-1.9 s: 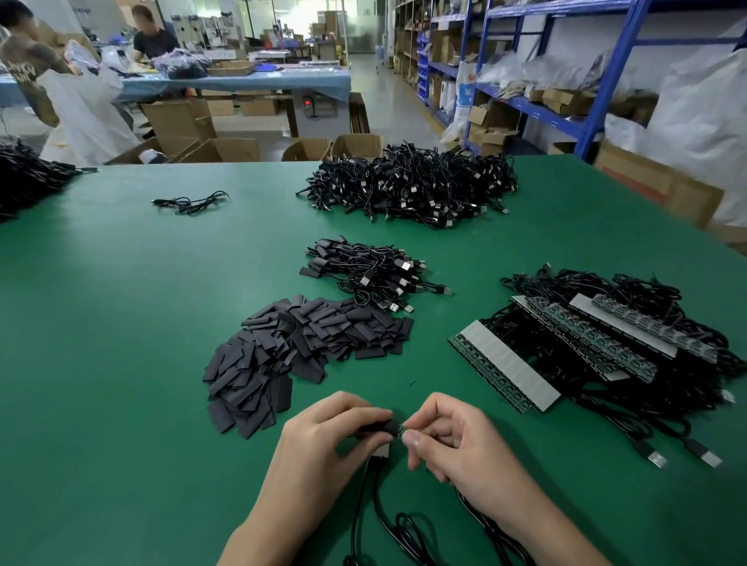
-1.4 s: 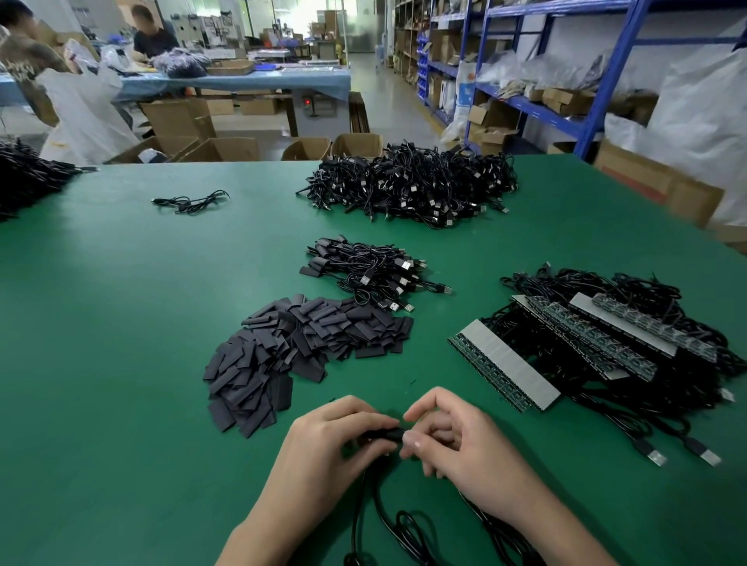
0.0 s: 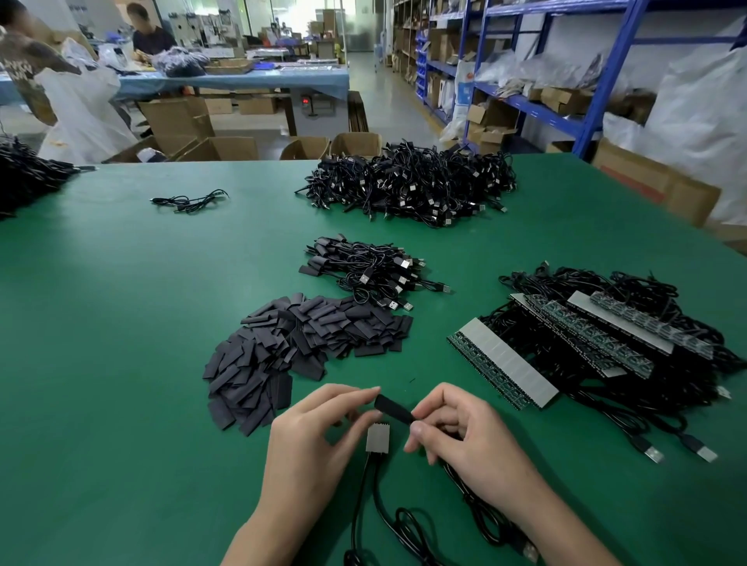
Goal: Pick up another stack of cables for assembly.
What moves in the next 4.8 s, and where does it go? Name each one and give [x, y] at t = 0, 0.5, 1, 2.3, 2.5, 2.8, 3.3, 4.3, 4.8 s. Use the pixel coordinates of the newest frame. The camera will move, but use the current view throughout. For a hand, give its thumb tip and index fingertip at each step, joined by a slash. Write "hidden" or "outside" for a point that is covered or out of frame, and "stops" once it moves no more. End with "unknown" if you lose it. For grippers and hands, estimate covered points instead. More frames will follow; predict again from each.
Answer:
black USB cable with small circuit board: [479, 506] [472, 502] [431, 390] hidden hidden hidden hidden hidden hidden
black USB cable with small circuit board: [355, 529] [355, 529] [355, 529] [375, 532] [376, 531] [376, 534] [372, 542] stops
black USB cable with small circuit board: [400, 525] [400, 525] [400, 525] [404, 531] [404, 531] [405, 534] [400, 541] stops
flat dark protective sleeve: [394, 410] [400, 402] [400, 297] hidden hidden hidden hidden hidden hidden
left hand: [376, 416]/[377, 390] [385, 417]/[385, 385] [392, 421]/[379, 391] [389, 413]/[394, 424] [387, 413]/[393, 424] [383, 415]/[389, 425] [381, 414]/[387, 427] [383, 423]/[380, 428] [385, 429]/[377, 440]
right hand: [412, 424]/[418, 421] [414, 419]/[423, 412] [415, 316]/[420, 315] [395, 418]/[402, 434] [395, 420]/[399, 429] [389, 418]/[397, 425] [386, 420]/[395, 429] [393, 421]/[393, 425] [394, 428]/[403, 442]

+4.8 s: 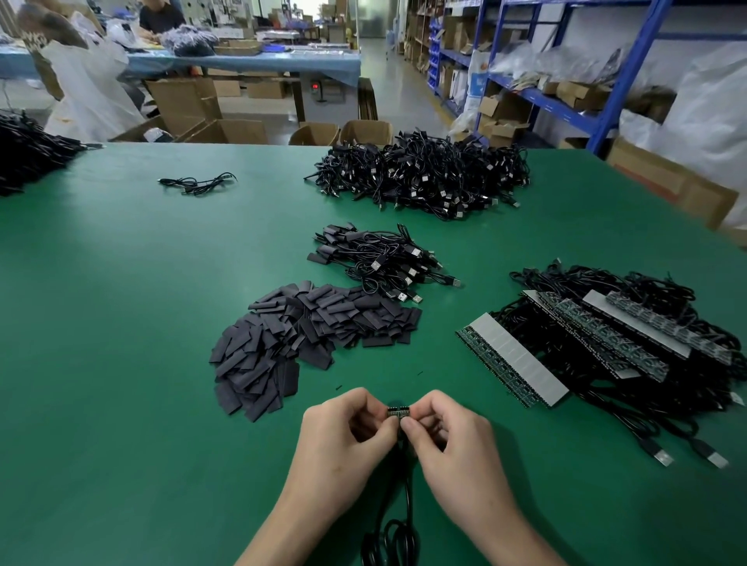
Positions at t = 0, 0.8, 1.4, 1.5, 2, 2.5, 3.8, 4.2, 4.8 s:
black USB cable with small circuit board: [377, 534] [378, 533] [380, 527] [383, 516] [456, 385] [550, 468] [484, 505] [485, 511] [490, 515]
black USB cable with small circuit board: [404, 533] [405, 532] [406, 525] [403, 516] [415, 385] [456, 506] [455, 490] stops
left hand: [393, 421]/[386, 431] [393, 423]/[387, 432] [392, 412]/[391, 420] [386, 407]/[385, 411] [311, 360]/[316, 359] [375, 394]/[366, 367] [391, 421]/[391, 407] [403, 425]/[400, 410] [413, 428]/[411, 407]
right hand: [402, 421]/[411, 435] [402, 417]/[411, 431] [404, 409]/[410, 421] [417, 400]/[416, 408] [585, 358]/[594, 343] [589, 303]/[565, 318] [424, 411]/[425, 417] [416, 417]/[427, 438] [420, 415]/[428, 429]

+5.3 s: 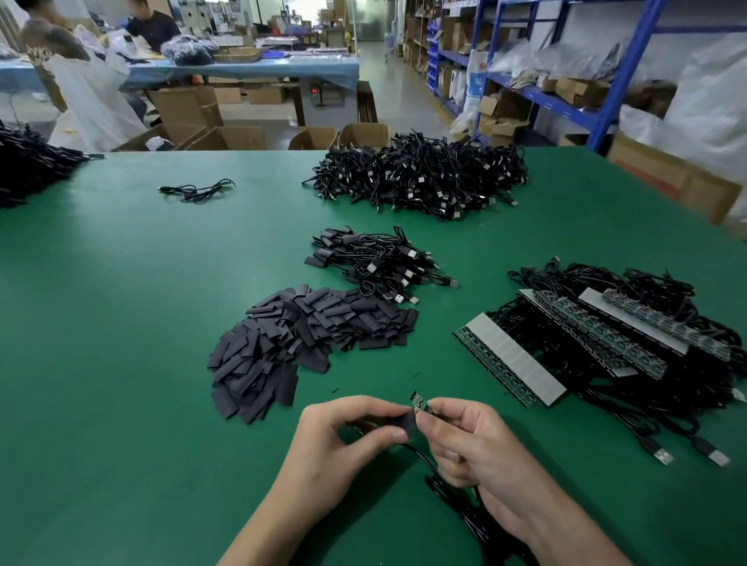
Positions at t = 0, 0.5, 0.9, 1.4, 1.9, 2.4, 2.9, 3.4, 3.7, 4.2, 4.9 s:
black USB cable with small circuit board: [484, 513] [491, 517] [497, 521] [494, 522] [495, 522] [499, 514] [501, 515] [505, 519] [505, 518] [508, 520] [509, 514]
flat dark protective sleeve: [398, 421] [399, 422] [399, 434] [399, 438] [394, 426] [373, 405] [379, 410] [380, 422] [380, 426] [382, 426] [387, 428]
left hand: [402, 431]/[406, 407] [402, 432]/[405, 412] [413, 441]/[411, 420] [418, 439]/[415, 426] [410, 426]/[407, 421] [384, 411]/[386, 401] [390, 419]/[392, 401] [399, 426]/[394, 410] [400, 434]/[396, 415] stops
right hand: [412, 422]/[416, 431] [416, 423]/[416, 431] [415, 429]/[417, 442] [422, 438]/[425, 445] [417, 424]/[418, 438] [423, 410]/[424, 418] [422, 411]/[426, 424] [418, 416]/[427, 433] [417, 419]/[425, 436] [415, 423]/[422, 435] [420, 432]/[421, 430]

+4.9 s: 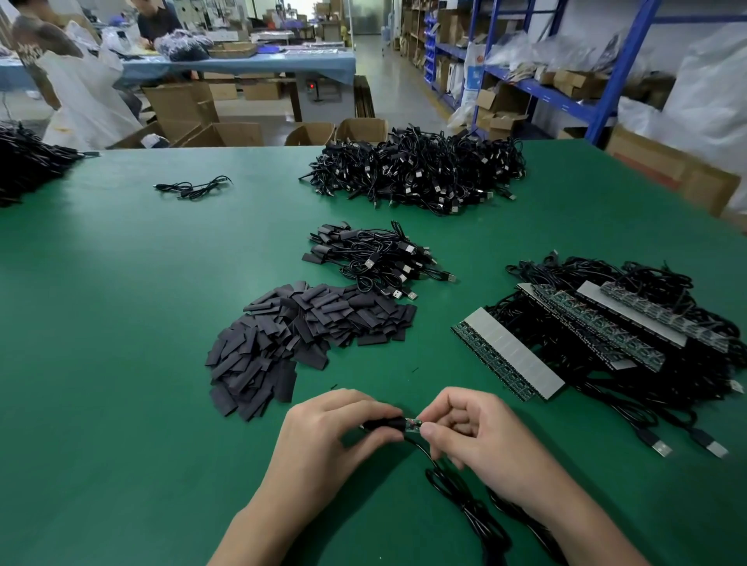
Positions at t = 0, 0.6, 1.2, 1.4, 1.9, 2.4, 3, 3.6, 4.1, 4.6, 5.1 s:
black USB cable with small circuit board: [508, 508] [511, 506] [514, 511] [506, 502] [521, 511] [494, 492] [483, 488] [464, 448] [385, 221] [374, 270] hidden
black USB cable with small circuit board: [449, 485] [449, 485] [449, 485] [449, 485] [449, 485] [449, 485] [449, 485] [449, 485] [441, 478] [470, 493] [485, 501]
flat dark protective sleeve: [385, 424] [394, 433] [391, 431] [390, 430] [391, 432] [396, 400] [403, 402] [383, 358] [346, 186] [321, 280] [321, 280]
left hand: [402, 428]/[397, 414] [412, 435]/[405, 421] [408, 439]/[400, 420] [407, 434]/[398, 417] [411, 437]/[403, 421] [381, 406]/[378, 379] [391, 402]/[388, 385] [356, 389]/[351, 356] [374, 429]/[365, 417] [370, 393]/[372, 379] [342, 302]/[338, 293]
right hand: [419, 427]/[420, 425] [419, 434]/[414, 436] [411, 431]/[410, 430] [412, 428]/[411, 431] [410, 434]/[413, 440] [413, 413]/[412, 424] [413, 416]/[420, 426] [434, 410]/[431, 413] [367, 207]/[374, 196] [393, 405]/[390, 422] [416, 391]/[418, 416]

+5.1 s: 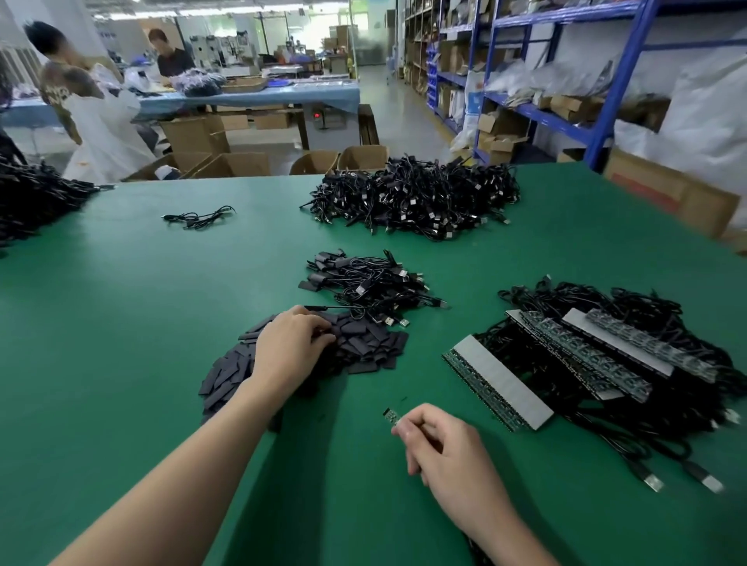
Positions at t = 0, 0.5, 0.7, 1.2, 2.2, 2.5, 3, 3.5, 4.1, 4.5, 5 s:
black USB cable with small circuit board: [469, 538] [467, 523] [468, 537] [470, 534] [479, 550] [480, 552] [483, 547] [469, 539] stops
flat dark protective sleeve: hidden [365, 371] [387, 438] [363, 431] [363, 442] [363, 450] [366, 457] [359, 444] [363, 450] stops
left hand: [334, 330]/[330, 321] [365, 376]/[369, 368] [387, 436]/[391, 419] [376, 440]/[373, 419] [375, 448]/[375, 429] [374, 458]/[378, 436] [381, 463]/[383, 441] [375, 451]/[375, 430] [378, 457]/[378, 439] stops
right hand: [401, 421]/[402, 448] [419, 399]/[421, 427] [396, 420]/[403, 442] [406, 415]/[398, 443] [391, 441]/[408, 469] [392, 447]/[406, 476] [396, 449]/[405, 476] [397, 442]/[397, 446] [398, 447]/[399, 455] [396, 443]/[395, 445] [394, 447]/[394, 451]

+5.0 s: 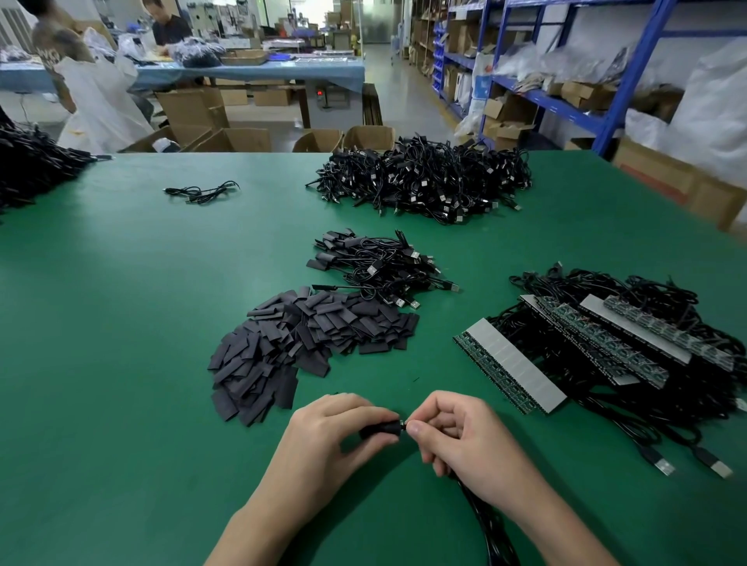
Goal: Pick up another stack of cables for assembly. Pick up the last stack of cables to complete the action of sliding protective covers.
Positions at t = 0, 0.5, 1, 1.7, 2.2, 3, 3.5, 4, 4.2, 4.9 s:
black USB cable with small circuit board: [484, 513] [483, 511] [477, 508] [450, 496] [448, 415] hidden hidden hidden hidden hidden
flat dark protective sleeve: [381, 429] [382, 426] [392, 400] [363, 384] [346, 348] hidden hidden hidden hidden hidden
circuit board strip with attached black cables: [669, 333] [669, 333] [669, 333] [669, 333] [669, 333] [669, 333] [669, 333] [672, 336] [669, 323] [737, 204]
left hand: [396, 431]/[392, 416] [400, 431]/[397, 411] [377, 408]/[376, 384] [354, 383]/[356, 368] [326, 369]/[330, 361] [386, 408]/[382, 414] [607, 316]/[624, 290] [667, 338]/[684, 307] [660, 311]/[649, 308] outside
right hand: [411, 425]/[410, 429] [405, 425]/[408, 434] [408, 412]/[412, 425] [399, 434]/[400, 415] [404, 376]/[400, 387] [419, 396]/[420, 377] [592, 378]/[627, 327] [592, 397]/[621, 356] [593, 397]/[617, 351] [579, 396]/[614, 339]

